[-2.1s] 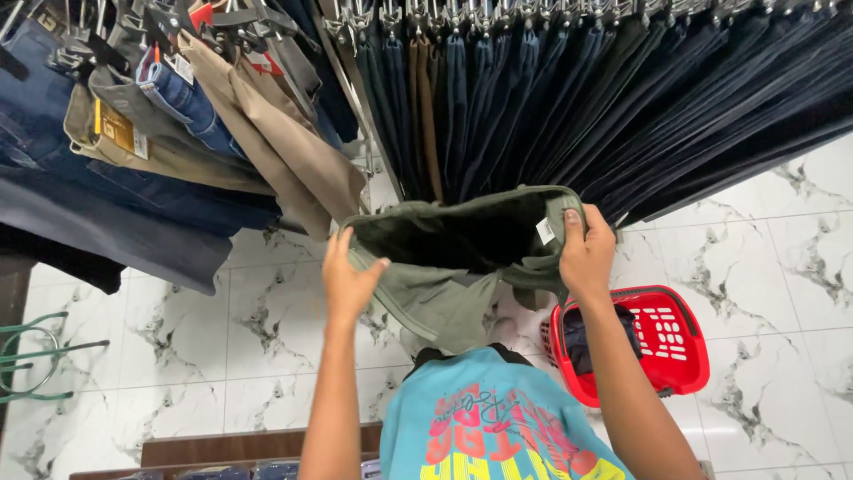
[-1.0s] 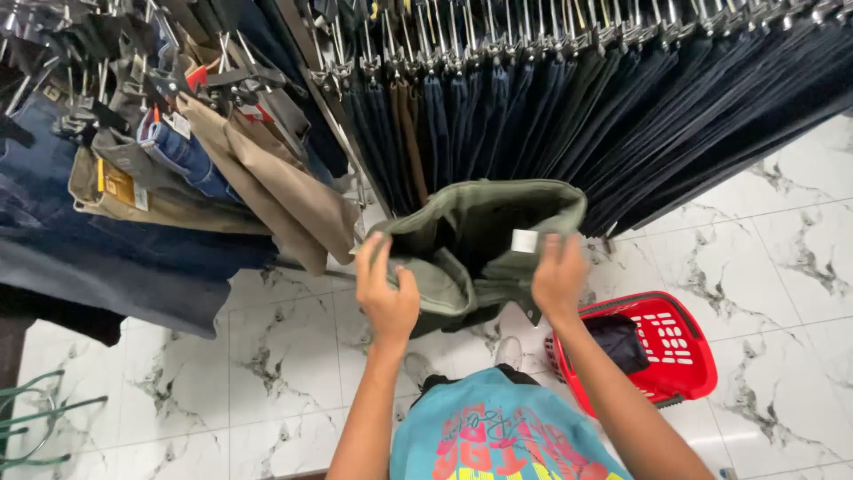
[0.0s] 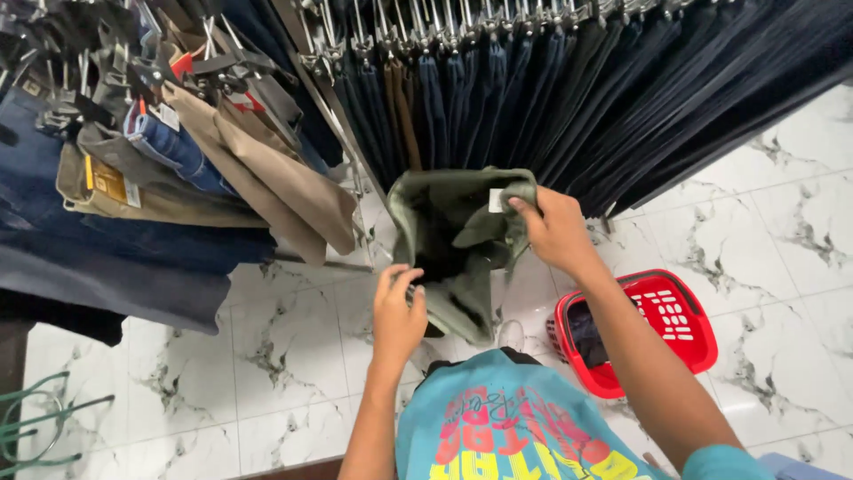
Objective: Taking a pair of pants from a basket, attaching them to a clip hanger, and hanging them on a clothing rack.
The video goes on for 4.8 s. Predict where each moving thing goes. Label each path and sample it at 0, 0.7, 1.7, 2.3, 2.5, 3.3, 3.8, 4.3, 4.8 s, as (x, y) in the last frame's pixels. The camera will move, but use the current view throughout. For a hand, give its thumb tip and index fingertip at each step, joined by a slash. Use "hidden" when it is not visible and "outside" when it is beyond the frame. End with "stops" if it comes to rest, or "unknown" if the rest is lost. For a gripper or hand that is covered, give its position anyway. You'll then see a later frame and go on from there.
olive green pants: (460, 247) (497, 233) (443, 248) (444, 255) (450, 275) (465, 265) (446, 268) (449, 278) (450, 284)
left hand: (417, 288)/(416, 267) (464, 230)/(464, 217) (410, 224)/(377, 188) (364, 282)/(359, 245) (374, 295)/(374, 263) (385, 267)/(399, 243) (364, 272)/(378, 254) (378, 274)/(389, 252) (369, 289)/(378, 267)
right hand: (514, 200)/(522, 217) (542, 171)/(544, 183) (493, 305)/(497, 276) (519, 234)/(513, 225) (515, 258)/(507, 250) (541, 231)/(535, 220) (531, 246)/(527, 238) (519, 266)/(514, 260) (518, 254)/(504, 240)

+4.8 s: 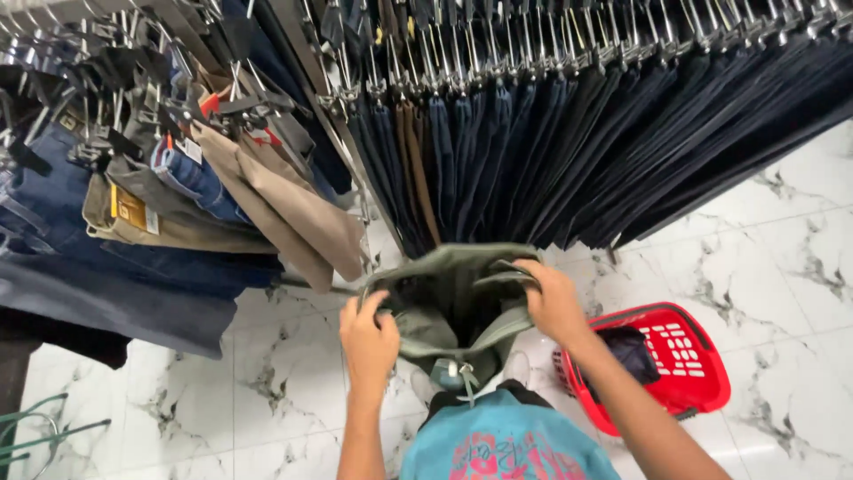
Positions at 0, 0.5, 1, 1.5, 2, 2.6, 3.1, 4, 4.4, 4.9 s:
olive green pants: (457, 309) (482, 296) (487, 287) (472, 317) (469, 286) (471, 315) (460, 312) (485, 322) (515, 284) (509, 318)
left hand: (376, 312)/(386, 290) (436, 266)/(455, 243) (424, 271)/(451, 262) (415, 299)/(404, 286) (401, 300)/(404, 282) (395, 286)/(395, 273) (384, 301)/(384, 279) (448, 317)/(423, 291) (472, 317)/(470, 305) (490, 289)/(478, 283)
right hand: (526, 281)/(512, 267) (493, 259)/(513, 210) (536, 287)/(539, 280) (529, 281)/(528, 279) (532, 281)/(531, 274) (558, 275)/(549, 255) (533, 281)/(538, 270) (497, 258)/(479, 248) (525, 216)/(516, 208) (492, 256)/(480, 227)

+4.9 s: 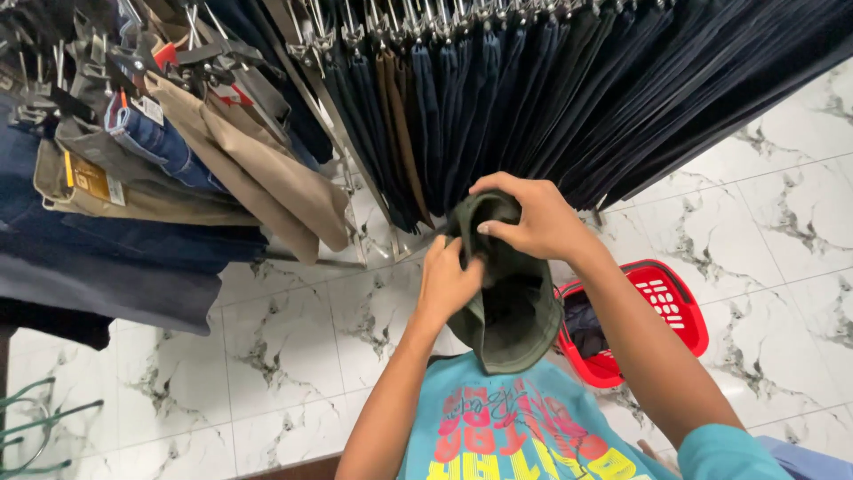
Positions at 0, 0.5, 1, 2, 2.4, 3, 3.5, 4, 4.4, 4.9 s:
olive green pants: (504, 287) (454, 271) (452, 262) (479, 273) (477, 266) (469, 278) (447, 235) (458, 278) (460, 297) (455, 286)
left hand: (483, 258)/(470, 253) (425, 234)/(428, 268) (378, 256)/(372, 279) (443, 277)/(435, 271) (438, 255)/(433, 229) (412, 247)/(397, 226) (336, 226)/(338, 202) (373, 253)/(384, 241) (393, 283)/(400, 275) (388, 281)/(379, 257)
right hand: (485, 224)/(472, 194) (506, 301)/(499, 291) (521, 232)/(527, 258) (502, 219)/(519, 231) (499, 220)/(499, 195) (542, 274)/(534, 253) (563, 183)/(554, 146) (545, 214)/(527, 191) (522, 267)/(507, 259) (516, 232)/(499, 205)

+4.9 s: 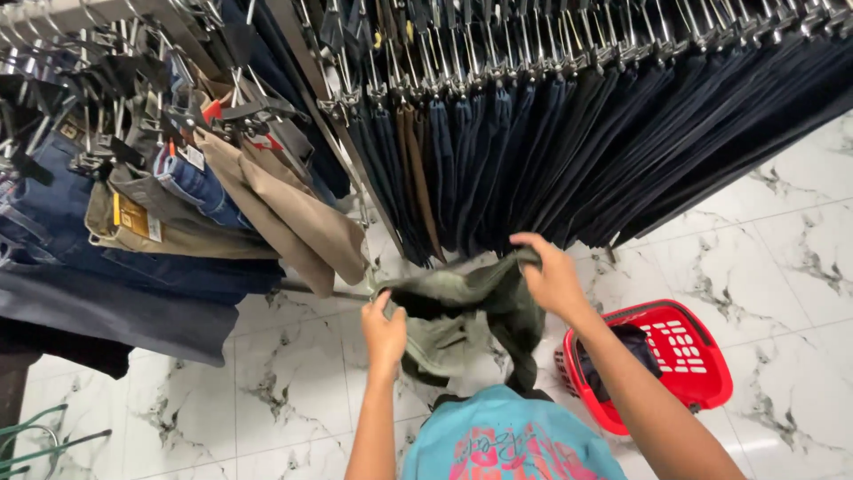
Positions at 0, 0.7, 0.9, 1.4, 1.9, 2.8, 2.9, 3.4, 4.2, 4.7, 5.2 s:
olive green pants: (467, 320) (485, 267) (482, 273) (450, 281) (445, 288) (448, 268) (477, 309) (482, 312) (469, 317) (473, 313) (479, 307)
left hand: (400, 313)/(393, 289) (440, 257)/(442, 234) (442, 239)/(451, 214) (412, 240)/(393, 212) (389, 259)/(363, 234) (496, 344)/(478, 285) (479, 328)/(473, 287) (473, 334)/(480, 330) (471, 328)/(480, 315) (474, 316)/(486, 309) (489, 309)/(472, 290)
right hand: (527, 268)/(510, 242) (546, 248)/(540, 192) (531, 292)/(538, 268) (490, 343)/(494, 326) (510, 319)/(505, 304) (485, 299)/(471, 292) (488, 298)/(472, 290) (527, 291)/(518, 281) (496, 313)/(497, 301) (495, 309)/(498, 300) (509, 301)/(504, 284)

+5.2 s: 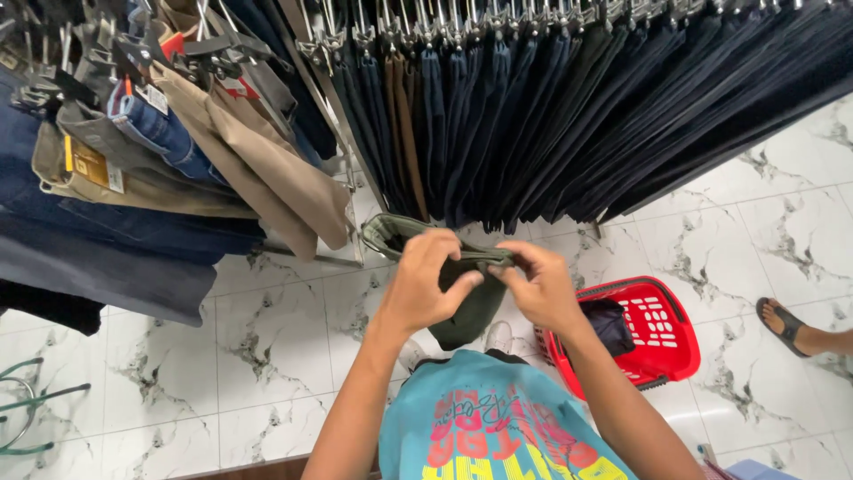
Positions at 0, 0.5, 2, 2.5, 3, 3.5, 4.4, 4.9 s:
olive green pants: (464, 273) (453, 274) (346, 241) (370, 210) (399, 172) (385, 177) (339, 171) (341, 181)
metal clip hanger with black clips: hidden hidden (306, 4) (306, 4) (306, 4) (306, 4) outside (302, 51)
left hand: (474, 275)/(458, 255) (360, 281)/(361, 269) (248, 204)/(241, 250) (347, 210)/(293, 159) (404, 156)/(381, 166) (369, 121)/(353, 104) (304, 45)/(300, 19) (307, 95)/(303, 72)
right hand: (495, 268)/(491, 250) (546, 231)/(534, 224) (438, 166)/(453, 191) (420, 150)/(436, 174) (404, 154)/(401, 120) (400, 143)/(395, 139) (366, 146)/(367, 144) (366, 154)/(365, 150)

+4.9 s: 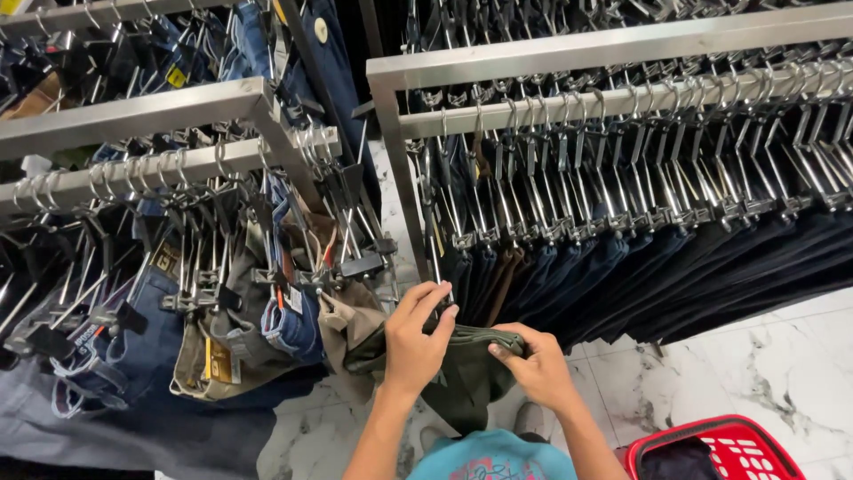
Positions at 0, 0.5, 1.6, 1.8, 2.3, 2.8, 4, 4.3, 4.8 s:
olive green pants: (464, 373) (461, 386) (516, 420) (533, 437) outside outside outside outside outside
metal clip hanger with black clips: (435, 253) (433, 286) (461, 334) (474, 367) (553, 407) (594, 437) (480, 461) (472, 456) (488, 477)
left hand: (451, 306)/(449, 286) (449, 346)/(449, 326) (490, 388)/(482, 368) (506, 402)/(490, 381) (560, 442)/(560, 404) (601, 475)/(587, 437) (586, 470)/(589, 459) (584, 473)/(591, 463) outside/(590, 464)
right hand: (491, 346)/(486, 338) (487, 367)/(482, 359) (529, 404)/(521, 392) (546, 423)/(531, 404) (614, 459)/(598, 445) outside (609, 473)/(607, 450) outside/(611, 445) outside/(597, 455)

